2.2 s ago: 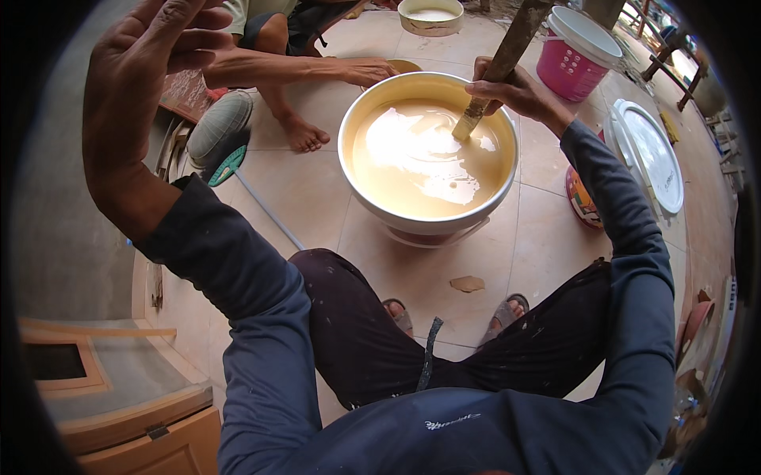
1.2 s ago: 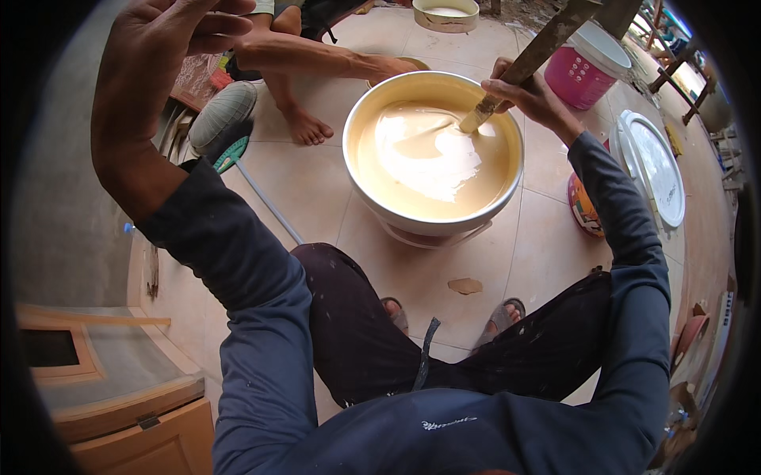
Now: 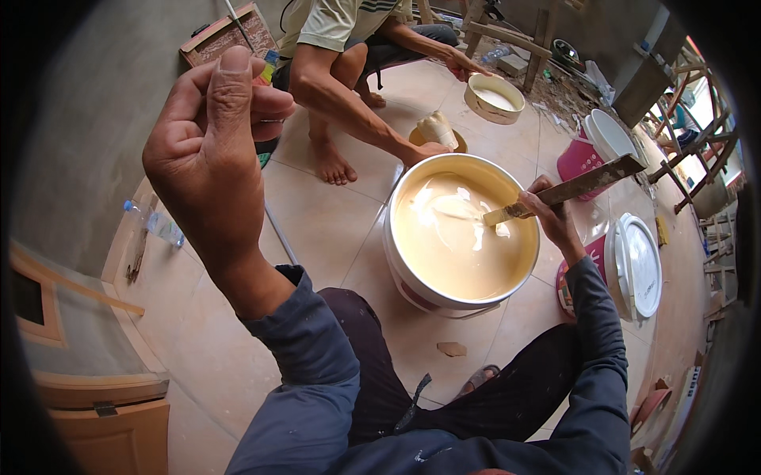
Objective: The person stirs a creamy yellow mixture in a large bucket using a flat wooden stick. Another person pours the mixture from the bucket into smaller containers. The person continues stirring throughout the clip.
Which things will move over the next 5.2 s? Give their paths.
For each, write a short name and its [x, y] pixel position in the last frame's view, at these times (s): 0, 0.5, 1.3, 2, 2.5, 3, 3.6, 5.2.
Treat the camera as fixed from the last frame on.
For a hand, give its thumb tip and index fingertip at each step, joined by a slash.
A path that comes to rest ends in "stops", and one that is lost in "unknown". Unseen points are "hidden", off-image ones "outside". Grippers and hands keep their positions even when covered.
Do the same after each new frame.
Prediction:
flat wooden stirring stick: [552, 196] [555, 209] [552, 199] [556, 199] [553, 210] [560, 199] [565, 216] [555, 199]
left hand: [240, 47]/[260, 65] [249, 56]/[261, 71] [242, 65]/[251, 80] [231, 74]/[244, 88] [220, 83]/[238, 98] [231, 80]/[246, 95] [231, 79]/[240, 93] [250, 75]/[254, 90]
right hand: [526, 193]/[531, 198] [572, 186]/[570, 189] [530, 201]/[537, 207] [545, 187]/[549, 194] [554, 193]/[557, 198] [559, 186]/[561, 191] [556, 204]/[558, 209] [530, 196]/[534, 202]

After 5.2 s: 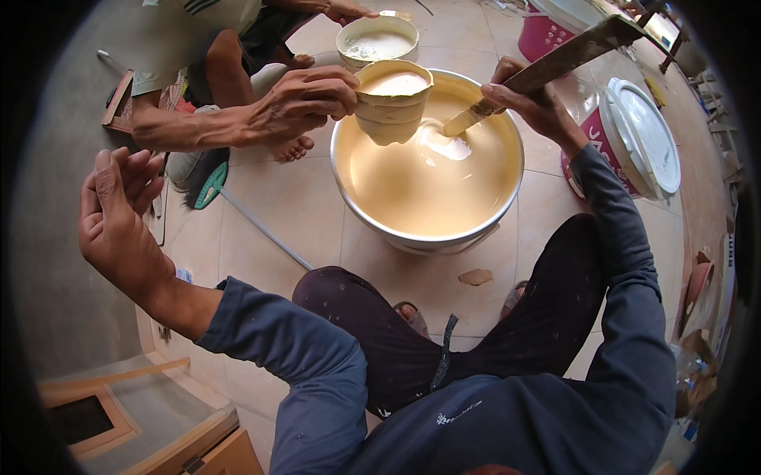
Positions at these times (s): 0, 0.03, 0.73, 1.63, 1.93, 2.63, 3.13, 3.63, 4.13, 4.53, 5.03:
flat wooden stirring stick: [521, 83] [523, 81] [521, 86] [522, 92] [514, 77] [507, 82] [504, 87] [483, 83] [496, 87] [505, 71] [492, 77]
left hand: [106, 150]/[126, 151] [106, 151]/[125, 152] [108, 150]/[128, 151] [110, 151]/[128, 153] [113, 149]/[131, 151] [118, 149]/[134, 153] [127, 147]/[143, 150] [137, 141]/[151, 146] [133, 144]/[147, 148] [131, 145]/[146, 148] [127, 151]/[143, 154]
right hand: [488, 89]/[497, 94] [487, 90]/[498, 96] [523, 67]/[522, 71] [528, 71]/[527, 75] [477, 95]/[490, 100] [507, 60]/[501, 60] [476, 103]/[482, 106] [472, 65]/[479, 68] [474, 93]/[484, 94] [519, 33]/[523, 38] [466, 91]/[480, 92]

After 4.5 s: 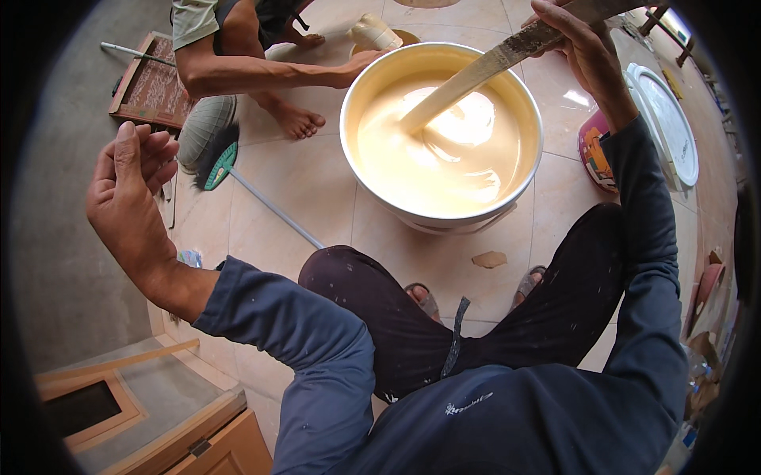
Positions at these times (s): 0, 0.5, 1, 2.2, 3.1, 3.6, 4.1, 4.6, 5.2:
flat wooden stirring stick: [523, 44] [510, 52] [515, 38] [507, 41] [504, 17] [511, 75] [536, 74] [512, 108] [449, 161]
left hand: [130, 125]/[146, 128] [126, 132]/[143, 135] [129, 124]/[144, 127] [150, 98]/[166, 103] unknown
right hand: [536, 6]/[541, 12] [482, 65]/[497, 66] [517, 17]/[518, 19] [477, 47]/[488, 53] [436, 19]/[432, 19] [454, 113]/[453, 88] [474, 134]/[470, 105] [443, 182]/[442, 137] [428, 209]/[433, 165]

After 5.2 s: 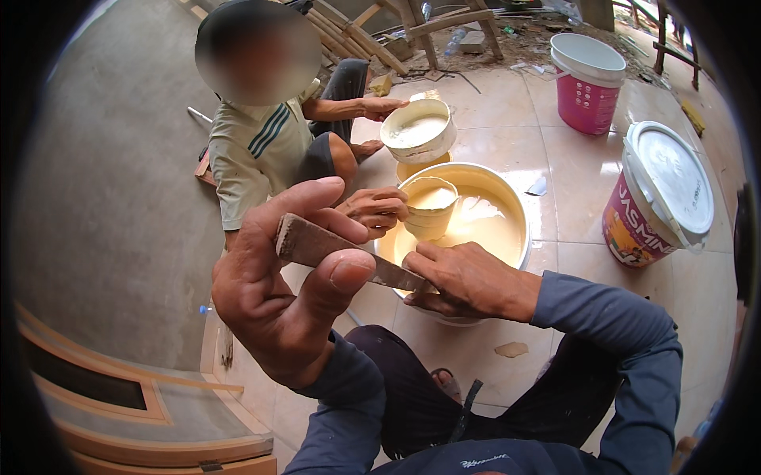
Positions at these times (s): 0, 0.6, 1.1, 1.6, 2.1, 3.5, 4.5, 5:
flat wooden stirring stick: [388, 273] [397, 265] [408, 251] [399, 271] [396, 256] [424, 186] [419, 211] [418, 183]
left hand: [366, 268]/[314, 176] [394, 246]/[343, 178] [407, 233]/[360, 178] [397, 283]/[356, 209] [382, 247]/[351, 198] [371, 113]/[374, 108] [359, 127]/[358, 127] [391, 122]/[387, 113]
right hand: [415, 301]/[421, 270] [426, 291]/[427, 265] [429, 274]/[424, 256] [426, 280]/[425, 263] [424, 273]/[420, 254] [440, 207]/[439, 193] [437, 242]/[440, 232] [425, 209]/[433, 201]

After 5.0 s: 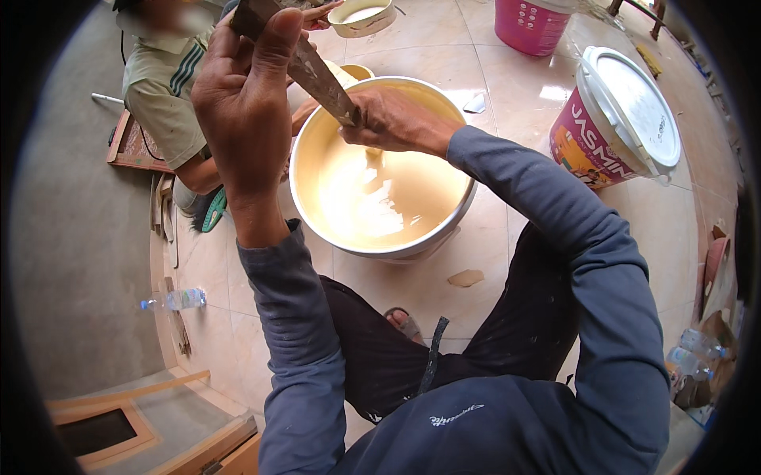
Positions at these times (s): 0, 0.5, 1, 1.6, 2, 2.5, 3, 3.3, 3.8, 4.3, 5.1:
flat wooden stirring stick: [334, 100] [324, 156] [350, 119] [349, 101] [334, 152] [343, 120] [329, 111] [344, 144] [347, 153] [348, 108] outside
left hand: [286, 16]/[284, 13] [287, 43]/[269, 38] [243, 37]/[255, 31] [279, 18]/[280, 4] outside/[286, 4] [243, 28]/[254, 21] [280, 12]/[277, 8] [256, 15]/[272, 15] outside/[291, 8] [290, 5]/[296, 1] [441, 47]/[377, 20]
right hand: [347, 133]/[356, 123] [340, 195]/[353, 181] [372, 151]/[389, 144] [361, 128]/[371, 119] [348, 192]/[353, 182] [370, 147]/[382, 140] [339, 139]/[354, 131] [366, 174]/[383, 166] [372, 181]/[383, 173] [354, 128]/[363, 121] [417, 150]/[415, 131]

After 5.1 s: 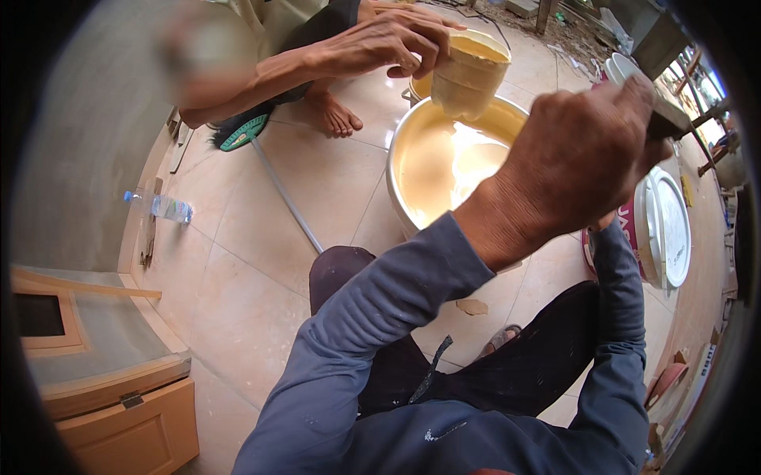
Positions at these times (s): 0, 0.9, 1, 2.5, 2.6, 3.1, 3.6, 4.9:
flat wooden stirring stick: [661, 119] [561, 130] [562, 130] [473, 233] [462, 262] [486, 133] [485, 159] [503, 115]
left hand: [643, 145]/[623, 97] [655, 167]/[632, 93] [653, 172]/[630, 94] [582, 285]/[579, 152] [519, 363]/[559, 205] [562, 114]/[535, 68] [577, 44]/[528, 27] [551, 63]/[508, 47]
right hand: [521, 179]/[523, 163] [496, 216]/[504, 207] [496, 219]/[504, 210] [465, 245]/[460, 223] [464, 250]/[457, 229] [459, 167]/[462, 156] [456, 197]/[471, 190] [493, 158]/[508, 156]

